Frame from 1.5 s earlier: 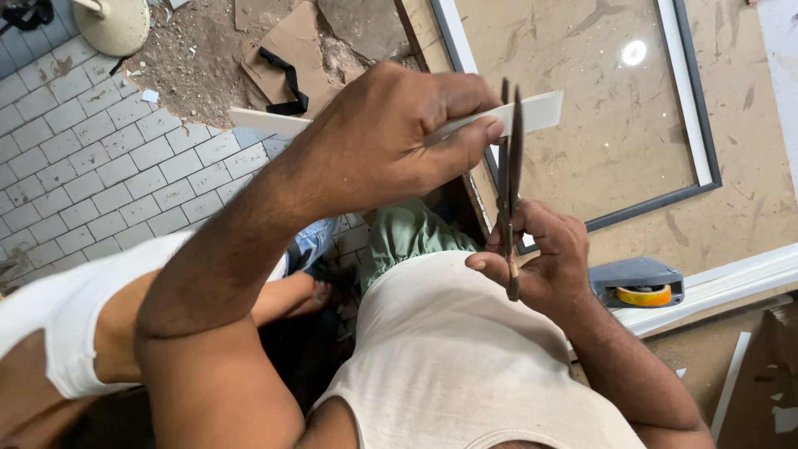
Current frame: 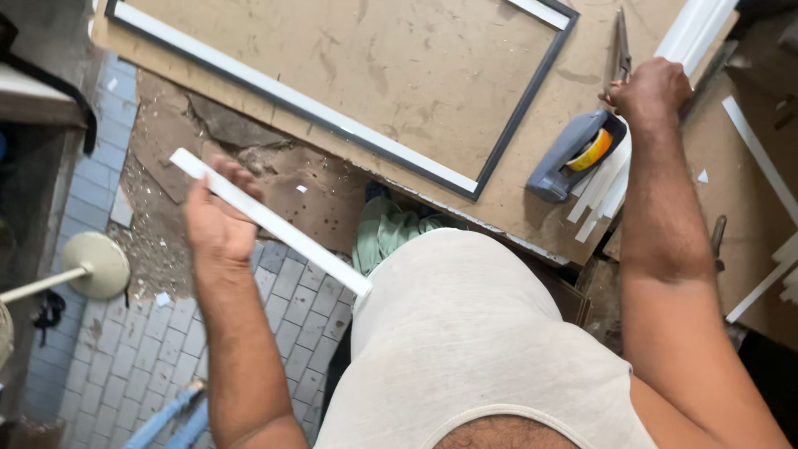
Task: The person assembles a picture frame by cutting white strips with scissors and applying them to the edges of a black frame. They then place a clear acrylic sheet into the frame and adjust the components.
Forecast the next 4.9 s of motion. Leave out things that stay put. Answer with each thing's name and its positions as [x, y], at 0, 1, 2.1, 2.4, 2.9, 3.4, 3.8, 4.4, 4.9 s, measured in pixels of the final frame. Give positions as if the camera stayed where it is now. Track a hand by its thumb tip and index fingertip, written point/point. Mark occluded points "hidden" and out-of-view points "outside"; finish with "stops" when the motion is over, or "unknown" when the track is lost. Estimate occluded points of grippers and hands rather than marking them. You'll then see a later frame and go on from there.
scissors with copper-colored handles: [622, 60] [645, 118] stops
short white strip: [271, 221] [521, 137] [528, 142] [530, 138] [531, 140] [530, 140] [533, 139] [542, 133] [532, 138]
short white strip: hidden [468, 90] [489, 88] stops
left hand: [202, 173]/[221, 157] [441, 107]/[432, 63] [499, 180]/[523, 158] [493, 183]/[523, 159] [488, 189]/[520, 161] [481, 204]/[519, 162] [476, 211]/[525, 161] [481, 208]/[530, 158] [474, 210]/[527, 158]
right hand: [602, 91]/[634, 92] [499, 171]/[512, 170] [592, 201]/[581, 210] [591, 201]/[581, 208] [592, 215]/[577, 220] [578, 218]/[571, 226] [575, 226]/[570, 233] [561, 229]/[558, 237] [498, 206]/[517, 200]

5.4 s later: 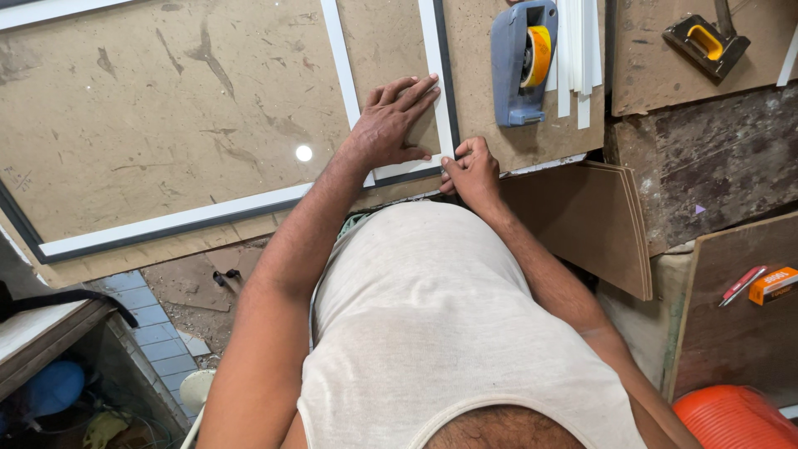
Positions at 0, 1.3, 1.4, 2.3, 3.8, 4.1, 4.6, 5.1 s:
short white strip: [435, 65] [435, 55] [435, 52] [433, 54] [417, 48] stops
left hand: [428, 173]/[443, 88] [435, 169]/[444, 89] [435, 169]/[444, 88] [432, 165]/[440, 89] outside outside outside outside
right hand: [440, 154]/[456, 145] [544, 92]/[545, 95] [534, 87]/[530, 95] [520, 125]/[523, 130] outside outside outside outside

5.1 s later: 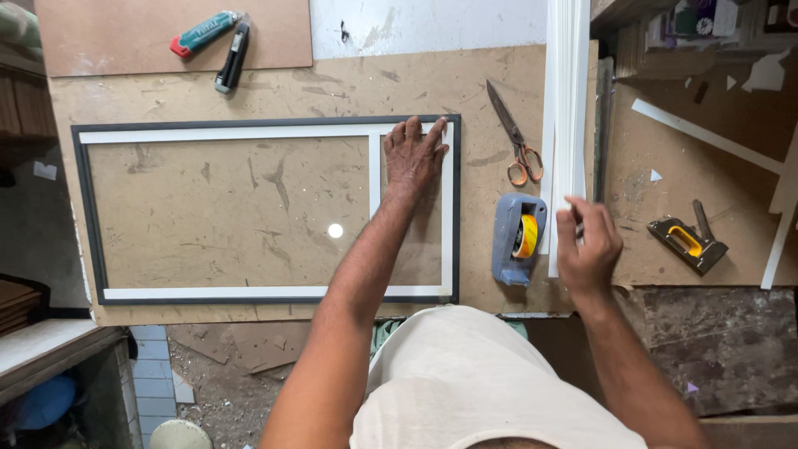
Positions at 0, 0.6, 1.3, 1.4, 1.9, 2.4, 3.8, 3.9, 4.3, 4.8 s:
short white strip: [374, 200] [374, 200] [334, 225] [329, 233] [315, 224] [247, 182] [119, 203] [124, 202] [150, 202] [164, 200]
left hand: [450, 145]/[448, 111] [452, 140]/[448, 96] [319, 209]/[330, 192] [312, 210]/[318, 198] [309, 222]/[304, 204] [255, 222]/[266, 213] [125, 268]/[119, 260] [133, 266]/[128, 255] [150, 262]/[154, 240] [166, 277]/[164, 241]
right hand: [563, 208]/[567, 201] [524, 249]/[521, 251] [521, 259]/[517, 265] [520, 259]/[518, 265] [481, 314]/[478, 322] [354, 304]/[366, 288] [114, 210]/[134, 191] [116, 211]/[145, 194] [167, 282]/[177, 281] [152, 289]/[179, 267]

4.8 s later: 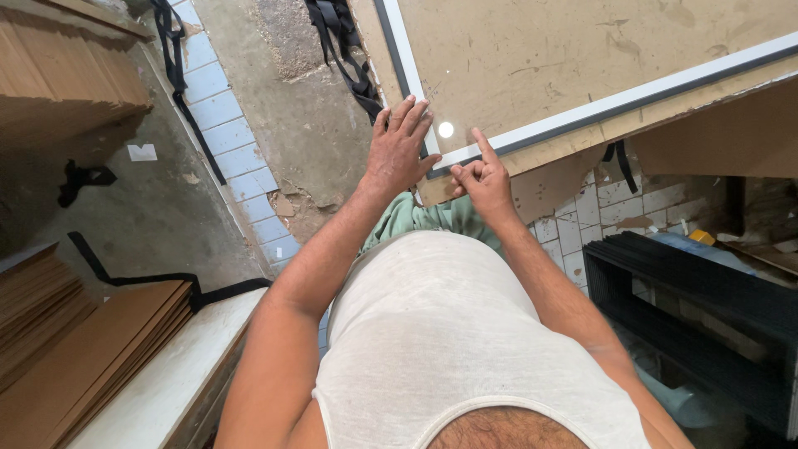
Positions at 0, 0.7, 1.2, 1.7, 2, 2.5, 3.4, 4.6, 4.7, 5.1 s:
short white strip: [409, 69] [406, 62] [399, 66] [411, 67] [404, 73] [384, 82] [384, 82] [384, 82] [384, 82] outside
left hand: [437, 160]/[427, 117] [433, 152]/[425, 113] [427, 155]/[419, 115] [437, 152]/[431, 114] [448, 144]/[416, 121] [451, 160]/[413, 170] [485, 102]/[453, 99] outside outside [426, 6]/outside
right hand: [454, 165]/[466, 135] [437, 159]/[459, 152] [442, 173]/[440, 169] [460, 176]/[466, 158] [732, 18]/outside outside outside outside outside outside

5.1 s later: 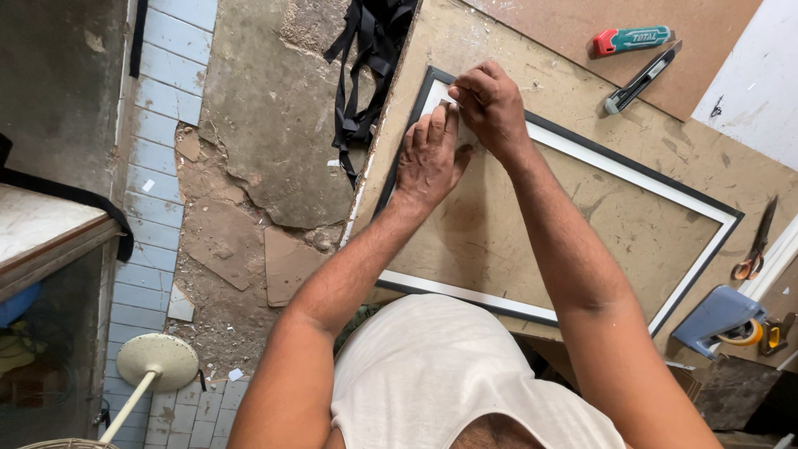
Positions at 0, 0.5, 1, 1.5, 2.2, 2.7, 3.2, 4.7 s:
short white strip: [428, 107] [428, 107] [433, 101] [433, 98] [408, 158] stops
black rectangular frame: hidden hidden hidden hidden hidden outside outside [652, 434]
piece of clear tape: [448, 97] [444, 90] [452, 84] [455, 81] hidden hidden hidden hidden
left hand: [469, 153]/[451, 105] [470, 150]/[451, 101] [464, 148]/[454, 99] [481, 152]/[464, 100] [444, 218]/[420, 181] unknown
right hand: [447, 85]/[455, 86] [434, 74]/[450, 73] [437, 114]/[445, 78] [445, 82]/[452, 57] [593, 328]/[610, 318] outside outside outside

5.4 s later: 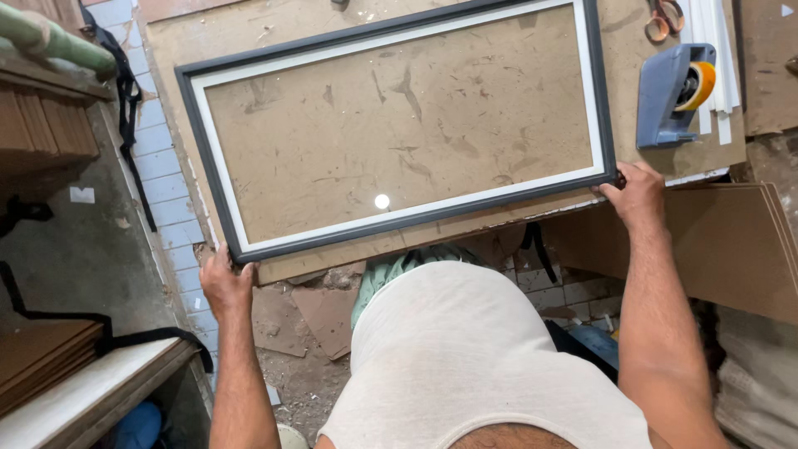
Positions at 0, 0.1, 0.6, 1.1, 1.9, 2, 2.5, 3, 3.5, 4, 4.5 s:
black rectangular frame: [405, 125] [404, 122] [423, 142] [601, 235] hidden hidden hidden hidden hidden hidden hidden
left hand: [256, 262]/[223, 238] [253, 260]/[230, 243] [266, 260]/[213, 246] [499, 360]/[515, 322] outside outside outside outside outside outside outside
right hand: [590, 184]/[604, 163] [595, 181]/[606, 165] [568, 232]/[619, 206] outside outside outside outside outside outside outside outside

